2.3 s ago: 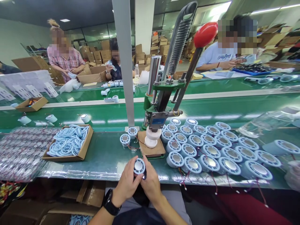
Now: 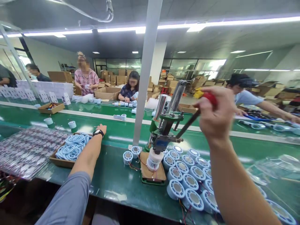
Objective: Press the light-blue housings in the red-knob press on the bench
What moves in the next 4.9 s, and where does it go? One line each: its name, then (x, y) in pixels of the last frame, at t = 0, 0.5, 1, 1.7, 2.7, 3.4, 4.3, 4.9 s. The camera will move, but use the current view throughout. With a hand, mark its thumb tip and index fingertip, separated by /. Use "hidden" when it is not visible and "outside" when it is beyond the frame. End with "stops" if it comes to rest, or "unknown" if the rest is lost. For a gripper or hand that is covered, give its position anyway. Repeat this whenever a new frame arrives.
light-blue housing: (154, 162) (155, 163) (130, 182) (133, 166) stops
light-blue housing: (108, 143) (115, 166) (114, 167) (118, 177) (135, 185) (136, 182) (131, 183) (154, 163)
light-blue slotted ring: hidden hidden hidden hidden (117, 171) (133, 180) (132, 181) hidden
left hand: (111, 130)/(109, 127) (118, 169)/(118, 158) (118, 169)/(117, 158) (99, 136)/(97, 135) (118, 176)/(117, 162) (130, 190)/(135, 169) (133, 189)/(133, 171) (157, 165)/(157, 152)

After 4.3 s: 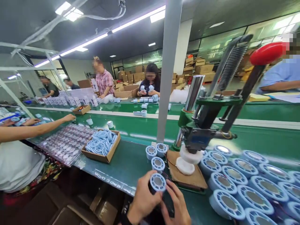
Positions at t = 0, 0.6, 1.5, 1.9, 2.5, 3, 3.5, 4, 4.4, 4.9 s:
press lever with red knob: (268, 54) (255, 55) outside outside (268, 52) stops
light-blue housing: (158, 165) (158, 165) (158, 165) (158, 165) (157, 162) (161, 158) stops
light-blue housing: (157, 184) (186, 164) (187, 165) (187, 165) (190, 165) (155, 170) (152, 167) (154, 166) (152, 169) (154, 167)
light-blue housing: (110, 124) (110, 124) (110, 124) (110, 124) (110, 124) (110, 124) (120, 127) (125, 129) (130, 164) (136, 176)
left hand: (160, 191)/(158, 171) (191, 167)/(189, 151) (155, 146)/(157, 144) (150, 144)/(155, 146) (159, 169)/(157, 151) (141, 149)/(143, 138) (128, 126)/(127, 123) (131, 129)/(129, 127) (136, 157)/(130, 158) (113, 140)/(113, 140)
right hand: (165, 198)/(165, 183) (265, 39)/(245, 48) outside outside (183, 160)/(204, 152) (154, 174)/(149, 164) (152, 171)/(148, 160) (153, 171)/(148, 160) (149, 175)/(144, 165) (132, 177)/(129, 176)

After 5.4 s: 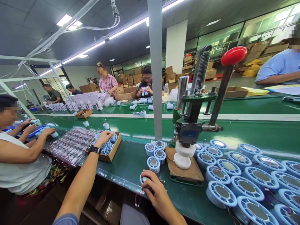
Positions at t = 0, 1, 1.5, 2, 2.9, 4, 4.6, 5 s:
press lever with red knob: (234, 56) (234, 56) (234, 56) (234, 56) (234, 56) (234, 56) (246, 60) outside
light-blue housing: (144, 180) (151, 183) (152, 182) (153, 181) (154, 183) (170, 157) (185, 157) (184, 156)
light-blue slotted ring: hidden (133, 163) (132, 165) (130, 166) (155, 183) (169, 156) hidden hidden
left hand: (115, 133)/(112, 138) (136, 168)/(133, 167) (132, 168)/(136, 156) (131, 170)/(131, 158) (155, 192)/(157, 168) (175, 164)/(171, 149) (191, 166)/(185, 144) (192, 167)/(182, 143)
right hand: (147, 186)/(143, 189) (154, 192)/(150, 191) (153, 192)/(150, 191) (156, 192)/(150, 185) (157, 191)/(159, 172) (256, 35)/(249, 39) (277, 37)/(238, 52) outside/(269, 186)

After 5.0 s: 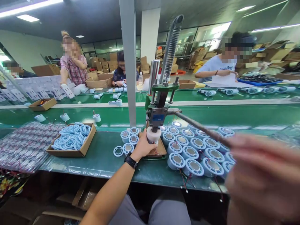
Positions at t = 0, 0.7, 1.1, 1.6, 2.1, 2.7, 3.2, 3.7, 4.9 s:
press lever with red knob: (262, 159) (195, 45) stops
light-blue housing: (153, 139) (154, 139) (149, 157) (134, 157) (121, 142) stops
light-blue housing: (97, 117) (97, 117) (97, 117) (97, 117) (97, 117) (98, 119) (69, 139) (126, 161) (135, 158)
light-blue slotted ring: (119, 151) (117, 154) (116, 156) (115, 157) (110, 157) (114, 158) (105, 158) (115, 159) (136, 162)
left hand: (159, 146)/(152, 128) (116, 157)/(118, 145) (119, 158)/(118, 146) (117, 160)/(115, 150) (113, 159)/(109, 150) (120, 163)/(115, 151) (85, 148)/(90, 143) (115, 163)/(118, 152) (139, 170)/(136, 155)
right hand: (224, 154)/(207, 152) (148, 139)/(161, 129) (144, 157)/(150, 146) (134, 160)/(132, 155) (126, 150)/(121, 146) (104, 121)/(105, 117) (105, 140)/(96, 136) (141, 174)/(133, 167) (141, 173)/(137, 157)

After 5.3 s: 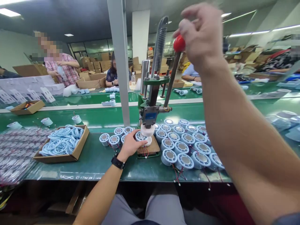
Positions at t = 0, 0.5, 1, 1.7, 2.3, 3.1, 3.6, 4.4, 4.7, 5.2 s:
press lever with red knob: (180, 43) (199, 52) (230, 67) (180, 41) stops
light-blue housing: (125, 139) (125, 139) (125, 139) (125, 139) (125, 139) (125, 137) (119, 141) (120, 154) (117, 158) (118, 164)
light-blue housing: (105, 139) (105, 139) (105, 139) (104, 142) (110, 151) (129, 177) (238, 142) hidden hidden hidden
light-blue housing: (141, 137) (147, 135) (145, 137) (147, 137) (116, 152) (133, 160) (262, 147) hidden hidden hidden
light-blue housing: (119, 132) (119, 132) (119, 132) (119, 132) (119, 132) (118, 130) (111, 135) (112, 143) (114, 144) hidden
light-blue housing: (128, 131) (128, 131) (128, 131) (128, 131) (128, 131) (127, 128) (123, 134) (124, 143) (126, 146) (120, 151)
left hand: (147, 140)/(142, 130) (152, 142)/(146, 125) (151, 142)/(144, 127) (119, 151)/(121, 140) (110, 150)/(115, 144) (125, 140)/(127, 130) (125, 141)/(125, 133) (124, 151)/(128, 144) (109, 142)/(112, 136) (110, 140)/(112, 134)

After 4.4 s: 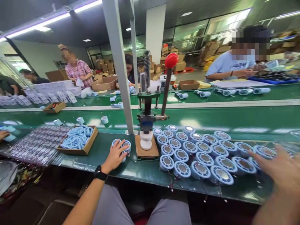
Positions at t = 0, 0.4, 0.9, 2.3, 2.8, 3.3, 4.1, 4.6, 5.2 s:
light-blue housing: (122, 154) (118, 158) (119, 163) (290, 208) hidden hidden hidden hidden hidden
light-blue housing: (126, 146) (126, 149) (122, 152) hidden hidden hidden hidden hidden hidden
light-blue housing: (105, 119) (105, 119) (105, 119) (112, 146) (114, 149) (114, 149) (122, 146) stops
left hand: (126, 153)/(129, 147) (112, 144)/(116, 138) (114, 141)/(117, 136) (110, 148)/(113, 146) (103, 133)/(102, 133) (75, 132)/(75, 133) (113, 155)/(120, 150) (116, 154)/(123, 147) (111, 153)/(115, 149)
right hand: (252, 144)/(277, 142) (124, 174)/(119, 151) (120, 174)/(117, 155) (269, 179)/outside unknown

